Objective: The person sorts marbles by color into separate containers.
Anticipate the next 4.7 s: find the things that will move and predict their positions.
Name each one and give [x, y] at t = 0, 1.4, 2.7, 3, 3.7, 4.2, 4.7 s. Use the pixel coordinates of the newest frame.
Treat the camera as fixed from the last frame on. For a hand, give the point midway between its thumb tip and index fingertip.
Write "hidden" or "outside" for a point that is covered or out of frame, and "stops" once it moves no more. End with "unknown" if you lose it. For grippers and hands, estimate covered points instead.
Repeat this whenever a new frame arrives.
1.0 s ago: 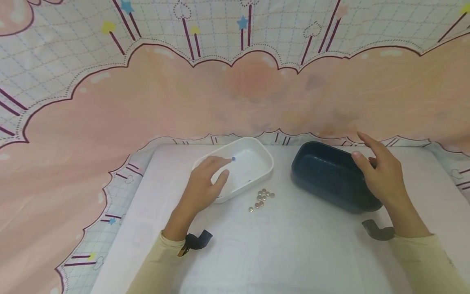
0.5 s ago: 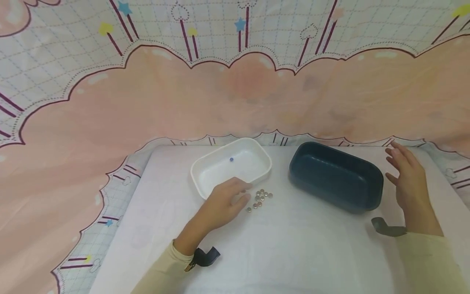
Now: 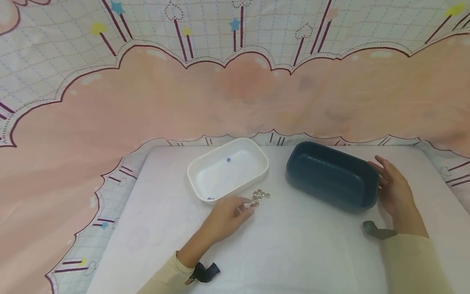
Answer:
dark teal container: [332, 176] [321, 176] stops
amber glass marble: hidden [247, 210] [246, 210] [246, 210] [245, 209] [247, 208] [256, 203]

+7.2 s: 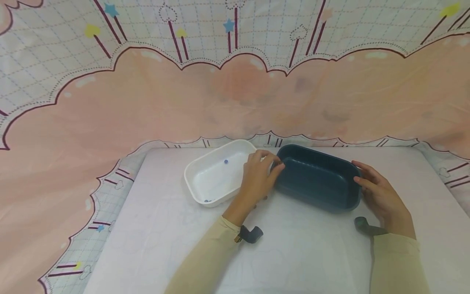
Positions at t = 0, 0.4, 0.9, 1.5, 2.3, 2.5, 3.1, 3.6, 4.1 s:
left hand: [278, 164] [279, 163] [277, 162] [266, 174] [253, 196] [251, 200] [247, 205] stops

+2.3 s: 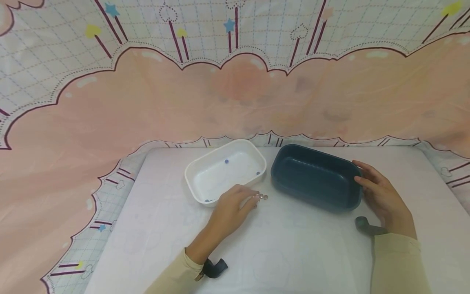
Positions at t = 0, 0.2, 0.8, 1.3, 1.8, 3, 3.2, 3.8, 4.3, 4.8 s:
amber glass marble: hidden hidden hidden [250, 206] [251, 206] [251, 206] [251, 206] [253, 205] [256, 200] [264, 187]
left hand: [254, 196] [251, 200] [248, 205] [247, 205] [247, 206] [247, 207] [247, 207] [249, 206] [253, 202] [261, 189]

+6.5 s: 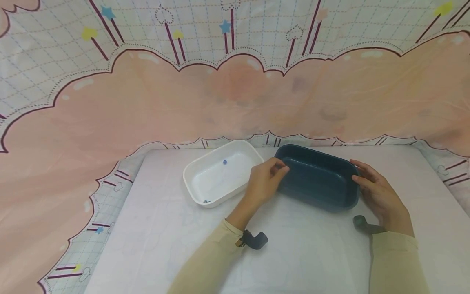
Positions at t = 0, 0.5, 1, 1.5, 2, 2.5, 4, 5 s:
left hand: [281, 167] [281, 166] [278, 166] [271, 173] [267, 182] [260, 192] [249, 204] [250, 205]

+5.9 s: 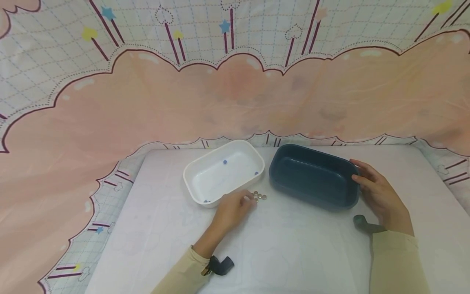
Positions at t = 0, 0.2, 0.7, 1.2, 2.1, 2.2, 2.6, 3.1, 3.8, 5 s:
amber glass marble: [253, 200] [254, 197] [260, 189] hidden hidden hidden hidden hidden hidden hidden
left hand: [250, 199] [251, 197] [258, 191] [266, 179] [281, 169] [282, 169] [281, 168] [282, 167] [283, 167] [274, 169]

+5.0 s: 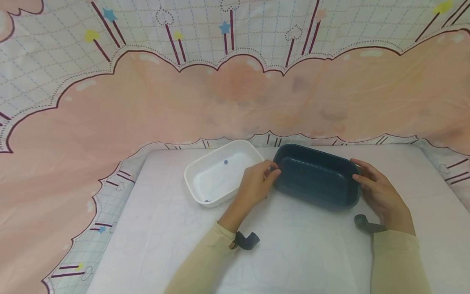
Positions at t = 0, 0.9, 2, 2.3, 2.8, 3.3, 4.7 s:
amber glass marble: hidden hidden [251, 200] [247, 203] [245, 204] [245, 204] [260, 193]
left hand: [274, 169] [262, 184] [249, 200] [248, 202] [247, 204] [246, 204] [259, 194]

